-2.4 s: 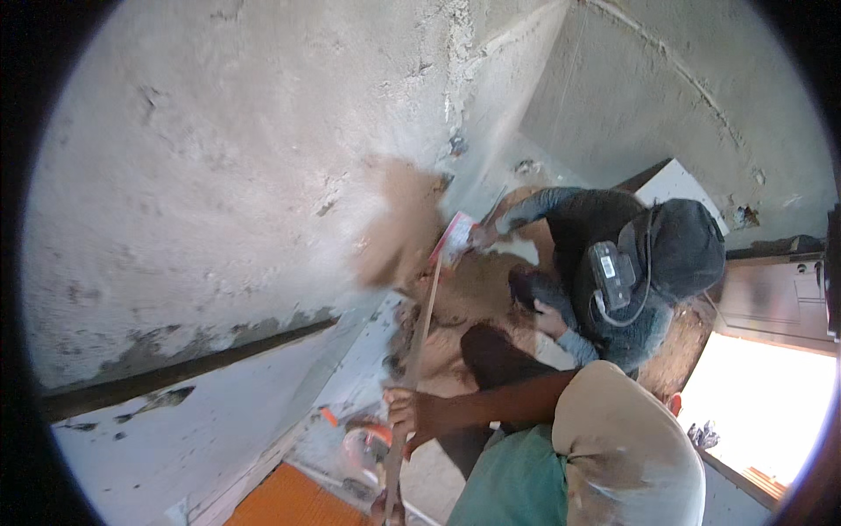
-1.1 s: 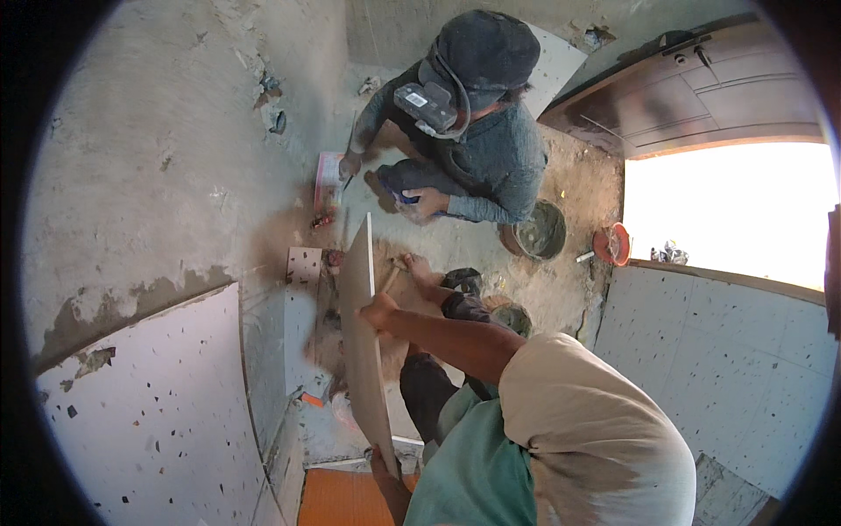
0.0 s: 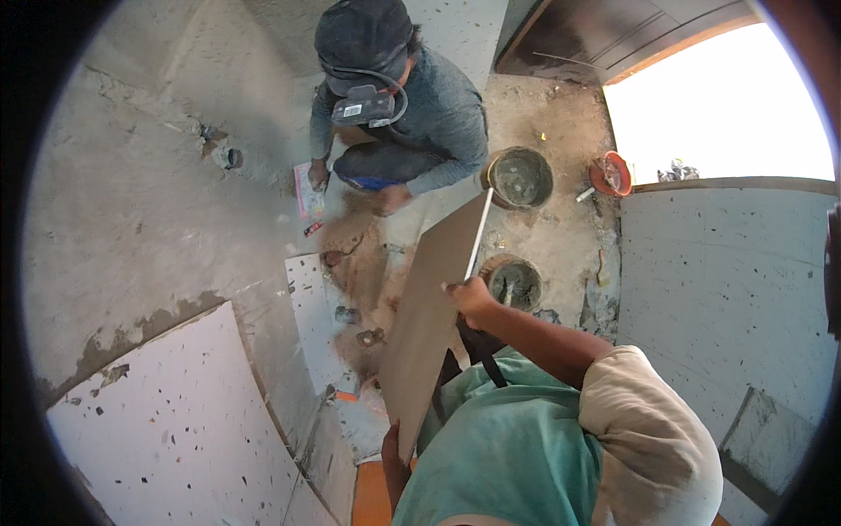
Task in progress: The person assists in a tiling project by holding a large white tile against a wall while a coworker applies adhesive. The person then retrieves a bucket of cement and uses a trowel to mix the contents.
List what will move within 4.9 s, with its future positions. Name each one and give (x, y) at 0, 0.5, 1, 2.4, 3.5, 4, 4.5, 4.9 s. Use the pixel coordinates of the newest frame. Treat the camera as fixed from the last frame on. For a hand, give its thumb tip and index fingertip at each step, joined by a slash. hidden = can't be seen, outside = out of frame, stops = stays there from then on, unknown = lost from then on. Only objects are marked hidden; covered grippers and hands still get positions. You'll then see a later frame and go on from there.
large white speckled tile with brown back: (427, 313) (459, 305) (467, 359) (584, 357) (555, 349) (554, 344) (556, 334) (555, 347)
left hand: (396, 422)/(405, 419) (423, 415)/(432, 409) (417, 445)/(430, 441) (532, 426)/(530, 425) (511, 411)/(517, 414) (500, 408)/(501, 411) (488, 413)/(492, 415) (498, 407)/(503, 414)
right hand: (445, 291)/(448, 289) (477, 279)/(476, 277) (492, 343)/(491, 341) (628, 327)/(627, 329) (596, 305)/(593, 302) (589, 302)/(585, 303) (574, 297)/(571, 300) (582, 288)/(580, 290)

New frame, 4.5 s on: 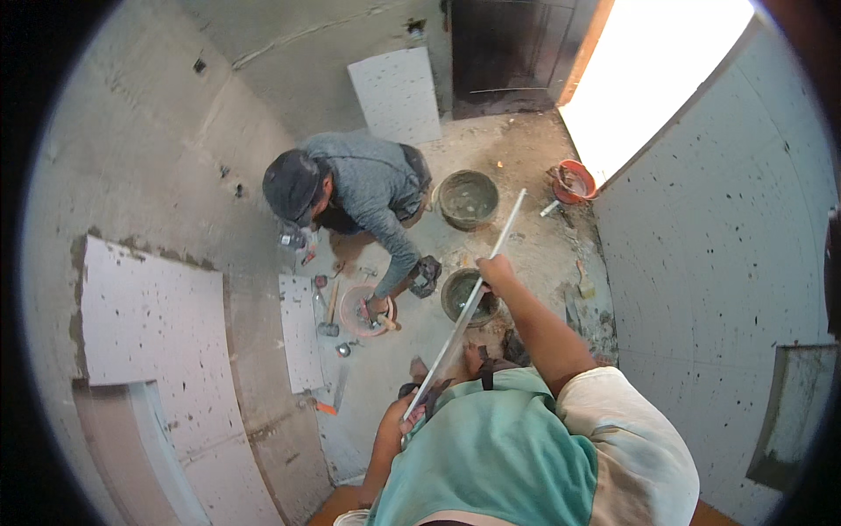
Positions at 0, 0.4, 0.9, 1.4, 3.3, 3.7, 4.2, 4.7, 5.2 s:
large white speckled tile with brown back: (470, 305) (470, 317) (463, 321) (464, 322) (474, 301) (473, 304) (476, 298) (475, 304) (472, 311)
left hand: (411, 392)/(418, 398) (415, 382)/(426, 394) (392, 393)/(408, 397) (422, 413)/(411, 403) (234, 505)/(234, 491) (275, 468)/(285, 458) (365, 394)/(375, 388) (372, 409)/(379, 407) (392, 434)/(394, 437)
right hand: (476, 260)/(482, 269) (489, 255)/(492, 259) (488, 252)/(490, 256) (490, 250)/(492, 249) (493, 237)/(497, 240) (492, 242)/(494, 246) (492, 244)/(492, 245) (488, 253)/(492, 254) (490, 253)/(494, 256)

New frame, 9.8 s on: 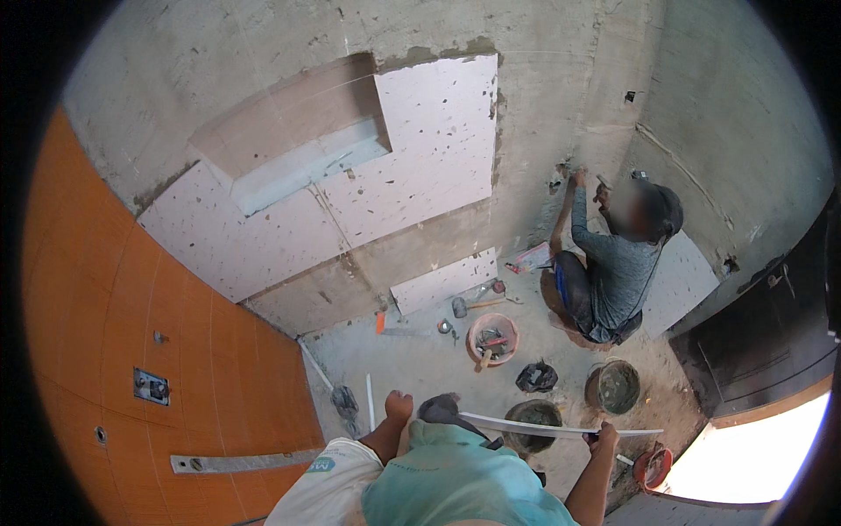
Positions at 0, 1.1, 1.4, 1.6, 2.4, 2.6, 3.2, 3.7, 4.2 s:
left hand: (409, 397)/(401, 394) (413, 396)/(405, 395) (415, 396)/(408, 394) (416, 392)/(411, 390) (510, 424)/(508, 415) stops

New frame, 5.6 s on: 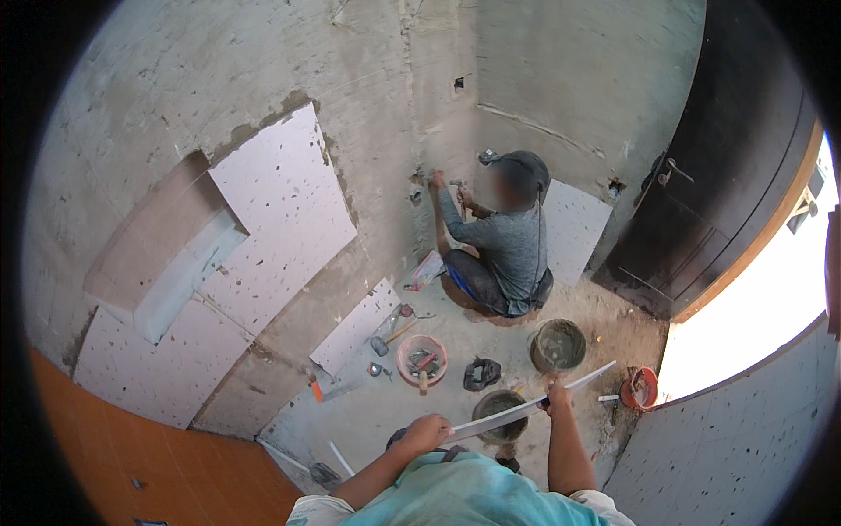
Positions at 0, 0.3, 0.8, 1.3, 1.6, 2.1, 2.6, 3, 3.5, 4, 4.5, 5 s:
large white speckled tile with brown back: (520, 410) (520, 411) (515, 411) (529, 406) (524, 409) (503, 423) (499, 434) (502, 438) (506, 439) (508, 437) (506, 437) (499, 437)
left hand: (452, 434)/(448, 431) (452, 433)/(448, 431) (449, 434)/(445, 433) (448, 437)/(446, 434) (447, 436)/(447, 433) (371, 422)/(372, 423) (401, 444)/(403, 449) (425, 456)/(427, 472) (430, 457)/(439, 464) (434, 460)/(442, 466) (434, 461)/(438, 469) (419, 463)/(418, 451)
right hand: (550, 383)/(551, 388) (550, 383)/(552, 387) (550, 384)/(550, 390) (549, 388)/(548, 394) (550, 385)/(549, 394) (556, 390)/(555, 393) (568, 394)/(568, 396) (572, 397)/(572, 403) (572, 408)/(573, 414) (575, 407)/(580, 409) (558, 416)/(570, 415) (554, 412)/(566, 414)

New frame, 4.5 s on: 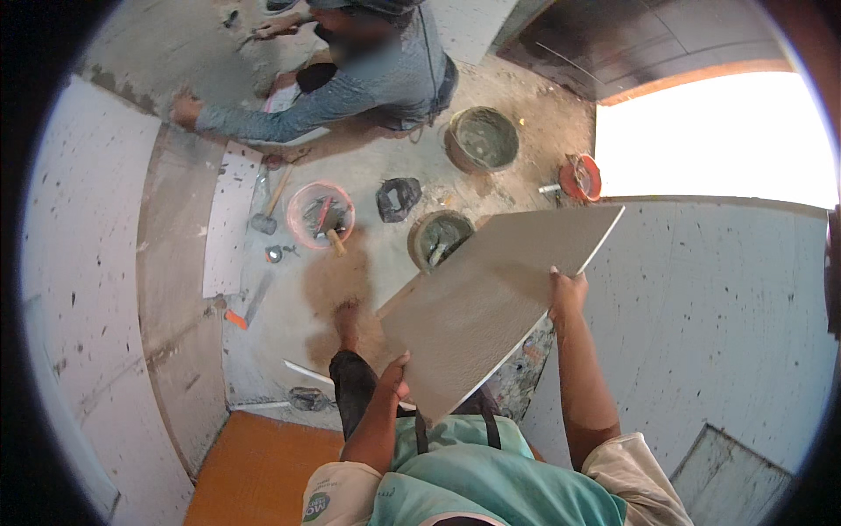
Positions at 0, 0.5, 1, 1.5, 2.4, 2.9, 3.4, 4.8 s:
large white speckled tile with brown back: (484, 300) (475, 303) (491, 305) (476, 298) (436, 302) (461, 304) (452, 325) (482, 315)
left hand: (408, 351)/(414, 352) (393, 362)/(382, 343) (405, 375)/(417, 342) (404, 362)/(399, 346) (401, 351)/(396, 337) (425, 367)/(426, 352) (428, 370)/(439, 351) (428, 362)/(455, 326)
right hand: (552, 270)/(563, 262) (546, 265)/(558, 261) (548, 263)/(555, 260) (549, 234)/(558, 235) (478, 286)/(515, 256) (483, 291)/(512, 269) (478, 312)/(518, 282) (504, 291)/(518, 273)

